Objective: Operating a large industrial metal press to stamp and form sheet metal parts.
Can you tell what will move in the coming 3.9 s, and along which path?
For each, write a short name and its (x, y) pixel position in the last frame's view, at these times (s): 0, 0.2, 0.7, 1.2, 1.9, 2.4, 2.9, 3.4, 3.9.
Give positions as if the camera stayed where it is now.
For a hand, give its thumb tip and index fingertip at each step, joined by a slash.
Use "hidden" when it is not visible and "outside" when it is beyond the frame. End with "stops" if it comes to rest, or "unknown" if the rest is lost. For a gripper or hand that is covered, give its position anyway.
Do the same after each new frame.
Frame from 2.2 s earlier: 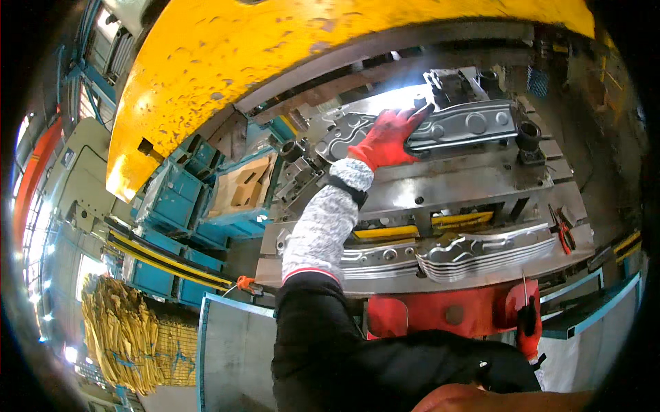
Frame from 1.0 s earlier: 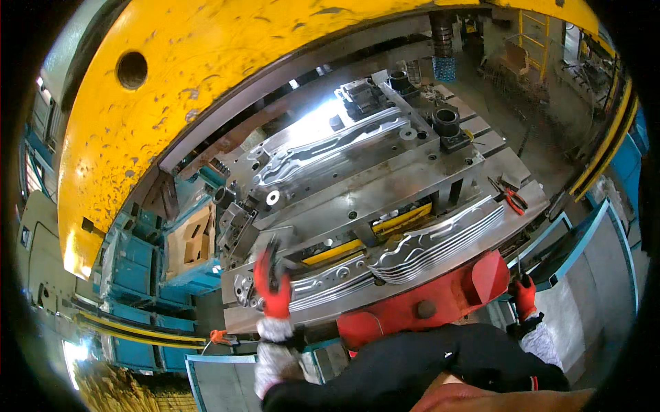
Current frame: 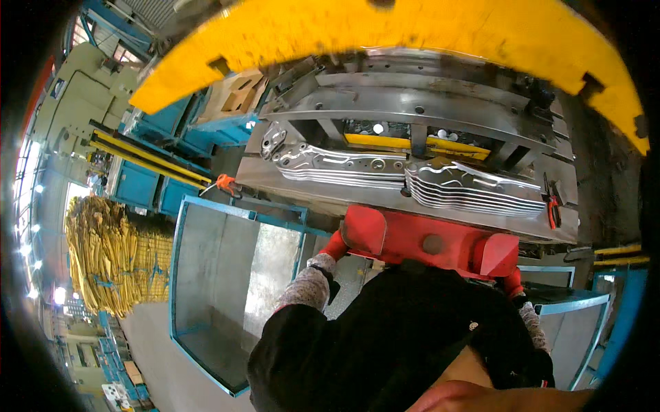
stamped sheet metal bracket: (421, 43) (421, 43) (421, 43) (421, 40) (426, 20) (340, 153) (365, 148) (373, 146) (373, 146)
stamped sheet metal bracket: (475, 180) (475, 180) (475, 180) (475, 180) (475, 180) (475, 180) (475, 180) (481, 180) (492, 135)
black-handled screwdriver: hidden hidden (542, 202) (492, 102) (500, 107) (505, 236) (500, 249) (499, 268) (510, 260)
left hand: (361, 238)/(359, 227) (353, 238)/(350, 227) (320, 163)/(313, 144) (423, 62)/(425, 31) (402, 45)/(412, 7) (318, 182)/(328, 146) (352, 181)/(367, 147) (478, 206)/(490, 172) (462, 166)/(489, 109)
right hand: (495, 266)/(499, 259) (492, 263)/(496, 256) (534, 225)/(548, 197) (491, 120)/(501, 92) (493, 133)/(508, 107) (500, 250)/(514, 233) (498, 264)/(507, 246) (492, 281)/(504, 267) (502, 270)/(515, 255)

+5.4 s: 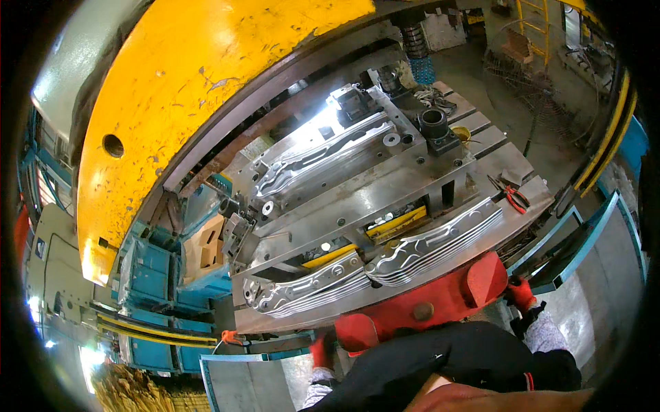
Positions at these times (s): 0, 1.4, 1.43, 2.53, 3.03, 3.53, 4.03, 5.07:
stamped sheet metal bracket: (323, 150) (323, 150) (323, 150) (302, 276) (311, 280) stops
stamped sheet metal bracket: (435, 236) (435, 236) (435, 236) (435, 236) (435, 236) (444, 236) (451, 226) (319, 159)
black-handled screwdriver: (513, 281) (480, 206) (455, 198) (454, 216) (474, 264) (494, 278) (506, 285) (489, 275)
left hand: (321, 333)/(323, 329) (278, 257)/(266, 241) (280, 238)/(268, 218) (297, 304)/(289, 268) (318, 300)/(313, 269) (437, 265)/(435, 226) (455, 261)/(447, 207) (330, 179)/(323, 144)
right hand: (506, 285)/(507, 278) (483, 230)/(485, 197) (466, 219)/(464, 184) (463, 236)/(461, 210) (480, 276)/(478, 254) (495, 295)/(499, 271) (503, 300)/(506, 279) (494, 282)/(495, 266)

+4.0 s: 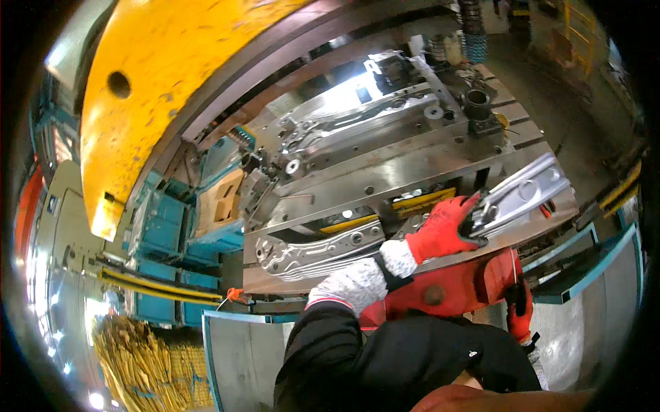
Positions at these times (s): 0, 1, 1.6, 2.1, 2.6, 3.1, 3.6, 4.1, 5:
stamped sheet metal bracket: (477, 214) (350, 124) (353, 118) (353, 118) (353, 118) (353, 118) (359, 117) (318, 196) (324, 247)
black-handled screwdriver: (518, 286) (503, 272) hidden hidden hidden (471, 174) (441, 148) (453, 156) (520, 252)
left hand: (476, 252)/(477, 194) (359, 146)/(356, 110) (360, 308)/(359, 302) (376, 302)/(377, 297) (365, 311)/(366, 308) (306, 205)/(298, 185) (380, 128)/(369, 98) (317, 225)/(310, 179) (398, 264)/(402, 225)
right hand: (513, 301)/(519, 280) (506, 280)/(510, 263) (525, 278)/(525, 273) (509, 266)/(509, 261) (512, 280)/(513, 276) (485, 201)/(483, 164) (445, 168)/(445, 135) (454, 179)/(458, 149) (516, 271)/(526, 249)

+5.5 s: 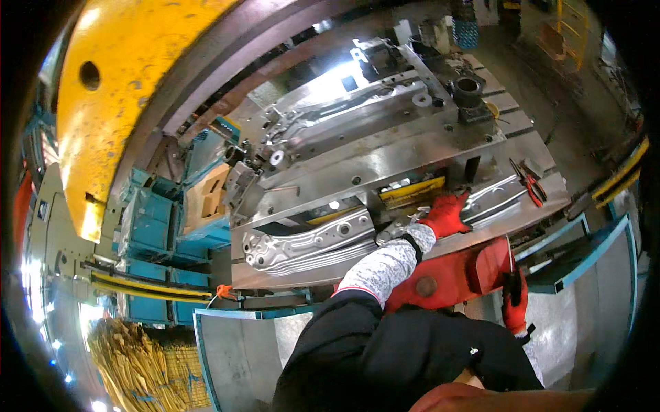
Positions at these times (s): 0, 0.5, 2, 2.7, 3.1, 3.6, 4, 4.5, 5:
stamped sheet metal bracket: (454, 211) (367, 122) (342, 106) (342, 106) (342, 106) (343, 105) (341, 89) (311, 239) (311, 241)
black-handled screwdriver: (513, 274) (513, 251) hidden hidden (527, 221) (423, 134) (431, 131) (452, 183) (531, 245)
left hand: (466, 233)/(464, 192) (365, 159)/(364, 104) (353, 302)/(352, 296) (353, 305)/(351, 299) (301, 260)/(291, 245) (360, 122)/(351, 86) (333, 115)/(330, 76) (315, 263)/(312, 228) (360, 260)/(353, 227)
right hand: (507, 287)/(518, 268) (509, 267)/(516, 247) (502, 271)/(501, 265) (498, 266)/(498, 259) (517, 239)/(530, 214) (430, 155)/(431, 123) (430, 157)/(432, 124) (457, 202)/(460, 175) (524, 258)/(533, 240)

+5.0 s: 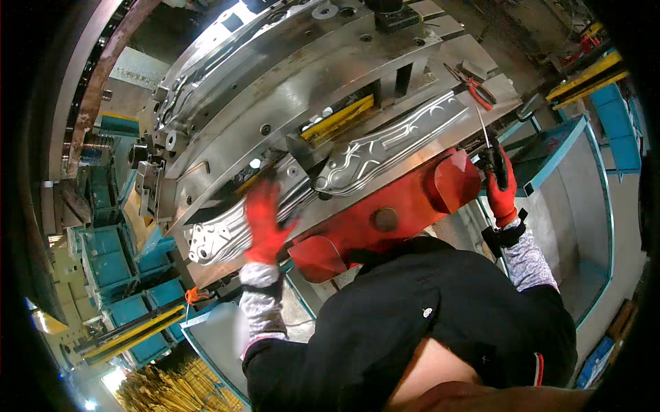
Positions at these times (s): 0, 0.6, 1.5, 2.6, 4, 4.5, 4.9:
stamped sheet metal bracket: (390, 139) (399, 130) (240, 55) (240, 52) (235, 51) (215, 32) (245, 217)
black-handled screwdriver: (492, 152) (490, 184) (454, 172) hidden (337, 46) (331, 45) (351, 69)
left hand: (303, 216)/(281, 183) (417, 159)/(406, 107) (246, 71)/(235, 33) (314, 253)/(315, 249) (236, 76)/(211, 42) (219, 53)/(200, 15) (246, 249)/(228, 205)
right hand: (487, 167)/(493, 146) (490, 200)/(496, 178) (463, 179)/(462, 162) (460, 177)/(460, 168) (346, 73)/(339, 35) (341, 70)/(335, 33) (363, 94)/(362, 58)

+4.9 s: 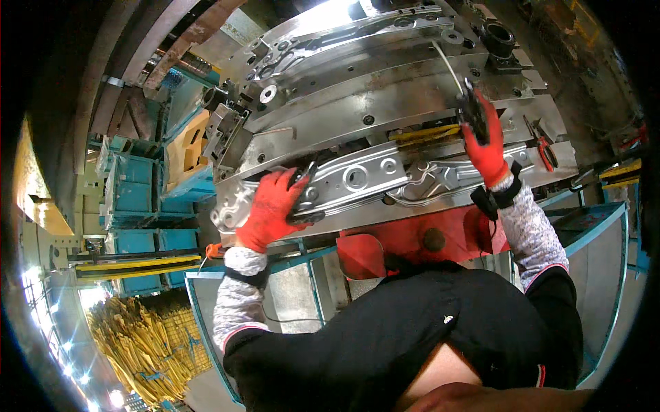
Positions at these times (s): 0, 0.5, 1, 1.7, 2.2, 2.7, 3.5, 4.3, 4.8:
stamped sheet metal bracket: (457, 173) (457, 173) (468, 172) (372, 27) (354, 36) (350, 35) (350, 35) (350, 35) (358, 32)
black-handled screwdriver: (464, 97) (525, 192) (518, 226) (520, 212) (507, 212) (538, 232) hidden (497, 127) (452, 77)
left hand: (306, 222)/(308, 174) (327, 211)/(322, 172) (466, 198)/(470, 158) (351, 70)/(352, 12) (333, 69)/(338, 29) (294, 234)/(285, 222) (351, 251)/(352, 247) (306, 164)/(290, 132) (367, 51)/(363, 13)
right hand: (467, 122)/(476, 92) (520, 209)/(531, 187) (514, 241)/(527, 221) (519, 226)/(525, 208) (506, 222)/(512, 205) (532, 233)/(532, 229) (503, 228)/(505, 222) (500, 155)/(508, 118) (454, 103)/(458, 64)

